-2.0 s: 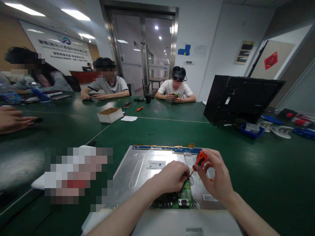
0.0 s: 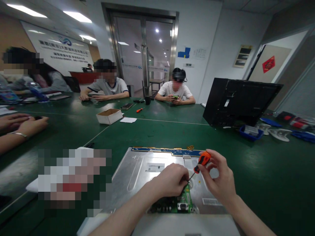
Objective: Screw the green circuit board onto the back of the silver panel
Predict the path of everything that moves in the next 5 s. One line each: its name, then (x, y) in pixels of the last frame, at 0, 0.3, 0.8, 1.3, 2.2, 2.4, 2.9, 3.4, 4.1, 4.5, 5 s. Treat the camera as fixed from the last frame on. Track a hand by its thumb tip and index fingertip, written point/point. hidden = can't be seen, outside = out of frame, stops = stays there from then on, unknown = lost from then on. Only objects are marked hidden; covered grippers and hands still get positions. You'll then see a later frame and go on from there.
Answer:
right hand: (200, 164)/(204, 151) (200, 164)/(203, 152) (199, 166)/(205, 153) (199, 162)/(197, 153) (197, 166)/(202, 155) (197, 164)/(200, 156) (196, 163)/(201, 152) (200, 159)/(200, 148) (196, 161)/(198, 148) (195, 159)/(195, 149) (195, 161)/(198, 149)

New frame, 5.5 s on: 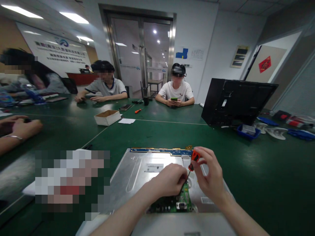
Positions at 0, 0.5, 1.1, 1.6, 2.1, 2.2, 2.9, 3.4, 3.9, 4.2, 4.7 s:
right hand: (197, 160)/(194, 151) (196, 163)/(201, 156) (195, 163)/(200, 154) (198, 162)/(197, 152) (194, 162)/(198, 152) (196, 162)/(196, 152) (195, 162)/(195, 152) (192, 163)/(198, 152) (195, 162)/(196, 149) (192, 163)/(197, 152) (192, 163)/(197, 149)

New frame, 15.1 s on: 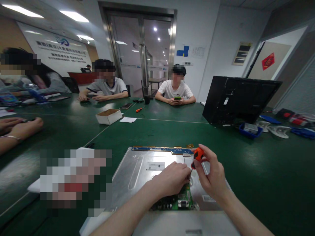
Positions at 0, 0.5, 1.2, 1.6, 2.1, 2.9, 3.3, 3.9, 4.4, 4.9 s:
left hand: (188, 182)/(188, 180) (188, 182)/(189, 177) (188, 182)/(189, 177) (187, 181)/(188, 179) (182, 183)/(188, 180) (183, 182)/(187, 181) (184, 181)/(187, 180) stops

